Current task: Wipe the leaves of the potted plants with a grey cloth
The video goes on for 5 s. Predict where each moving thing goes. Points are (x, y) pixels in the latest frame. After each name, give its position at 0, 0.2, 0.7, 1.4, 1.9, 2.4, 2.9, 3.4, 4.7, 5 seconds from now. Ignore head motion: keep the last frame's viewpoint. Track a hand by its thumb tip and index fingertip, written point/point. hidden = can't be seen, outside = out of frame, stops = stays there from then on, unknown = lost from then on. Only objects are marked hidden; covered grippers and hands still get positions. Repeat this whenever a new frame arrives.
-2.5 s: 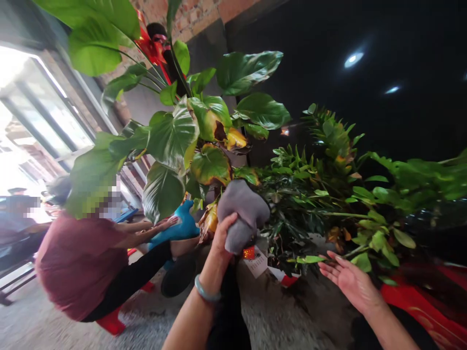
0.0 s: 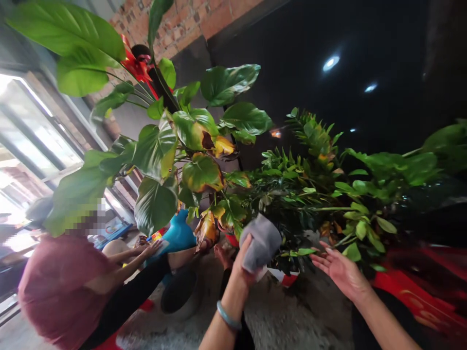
grey cloth: (256, 238) (262, 243) (285, 254) (293, 194) (309, 212) (311, 224) (321, 251) (317, 253) (299, 233) (301, 217)
right hand: (324, 250)/(321, 244) (327, 250)/(322, 245) (328, 250)/(322, 245) (329, 252)/(324, 246) (331, 252)/(329, 249) (332, 251)/(331, 252) (329, 259)/(332, 255) (330, 248)/(326, 248) (338, 257)/(335, 254) (330, 256)/(336, 260)

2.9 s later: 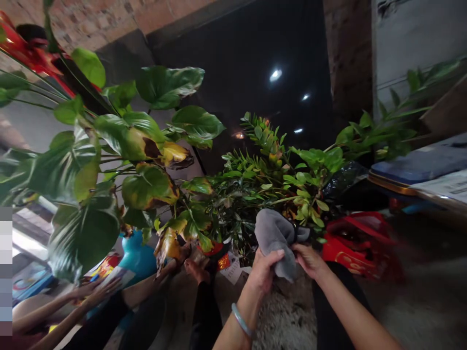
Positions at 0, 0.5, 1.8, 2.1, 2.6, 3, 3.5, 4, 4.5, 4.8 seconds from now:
grey cloth: (278, 241) (276, 244) (258, 230) (257, 215) (264, 229) (276, 256) (264, 258) (246, 249) (246, 236) (241, 225)
left hand: (283, 251)/(279, 245) (280, 254)/(274, 246) (256, 229)/(254, 224) (248, 223)/(246, 215) (251, 236)/(249, 224) (260, 258)/(261, 245) (254, 261)/(252, 251) (242, 255)/(241, 246) (245, 243)/(243, 234) (230, 236)/(229, 226)
right hand: (285, 246)/(287, 242) (285, 237)/(283, 236) (291, 242)/(290, 240) (286, 243)/(291, 245) (292, 242)/(291, 244) (292, 242)/(290, 243) (293, 241)/(290, 236) (284, 238)/(282, 234) (285, 238)/(283, 235) (284, 234)/(282, 232)

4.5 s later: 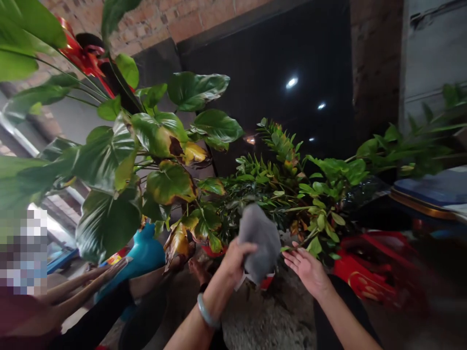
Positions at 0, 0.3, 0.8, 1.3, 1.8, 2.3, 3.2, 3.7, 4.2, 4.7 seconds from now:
grey cloth: (259, 241) (255, 230) (250, 229) (265, 257) (269, 227) (289, 226) (266, 282) (249, 279) (236, 289) (242, 309)
left hand: (258, 248)/(256, 239) (245, 239)/(243, 229) (239, 240)/(237, 228) (254, 260)/(255, 249) (263, 224)/(261, 221) (280, 229)/(277, 223) (253, 269)/(252, 261) (235, 275)/(238, 262) (226, 275)/(230, 275) (229, 288)/(235, 288)

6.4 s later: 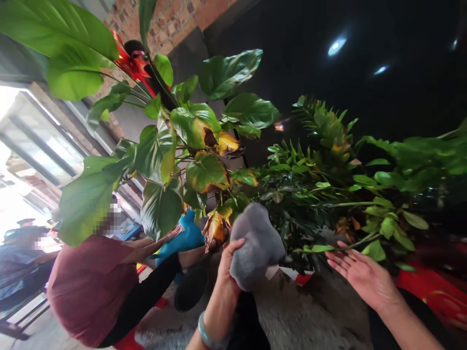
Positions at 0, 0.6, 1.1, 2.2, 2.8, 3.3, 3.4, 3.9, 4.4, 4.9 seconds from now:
grey cloth: hidden (261, 227) (302, 252) (340, 244) (335, 217) (346, 247) (324, 197) (325, 221) (335, 247) (295, 244)
right hand: (348, 251)/(340, 244) (348, 251)/(339, 245) (348, 250)/(341, 244) (356, 253)/(354, 253) (360, 246)/(351, 246) (361, 250)/(355, 248) (359, 247)/(349, 245) (355, 248)/(350, 246) unknown

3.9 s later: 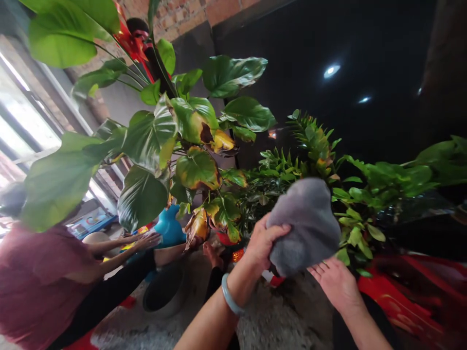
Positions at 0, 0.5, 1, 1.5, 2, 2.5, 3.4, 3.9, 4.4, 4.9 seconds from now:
grey cloth: (304, 226) (310, 250) (275, 246) (269, 267) (275, 281) (259, 268) (228, 214) (229, 213) (243, 208) (260, 202)
left hand: (291, 231)/(286, 221) (289, 245)/(287, 236) (262, 250)/(258, 245) (263, 265)/(267, 266) (266, 281)/(266, 271) (250, 267)/(251, 255) (228, 225)/(227, 224) (231, 226)/(229, 224) unknown

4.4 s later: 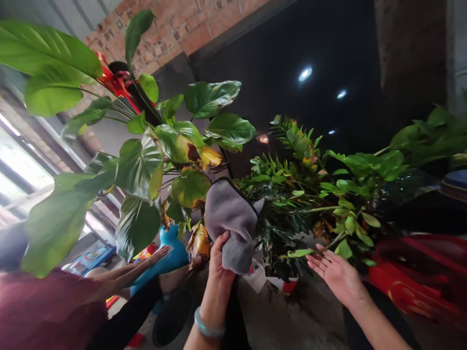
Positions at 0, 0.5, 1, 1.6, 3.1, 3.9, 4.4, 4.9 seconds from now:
grey cloth: (240, 218) (254, 210) (289, 209) (293, 206) (289, 269) (244, 214) (234, 222) (235, 238)

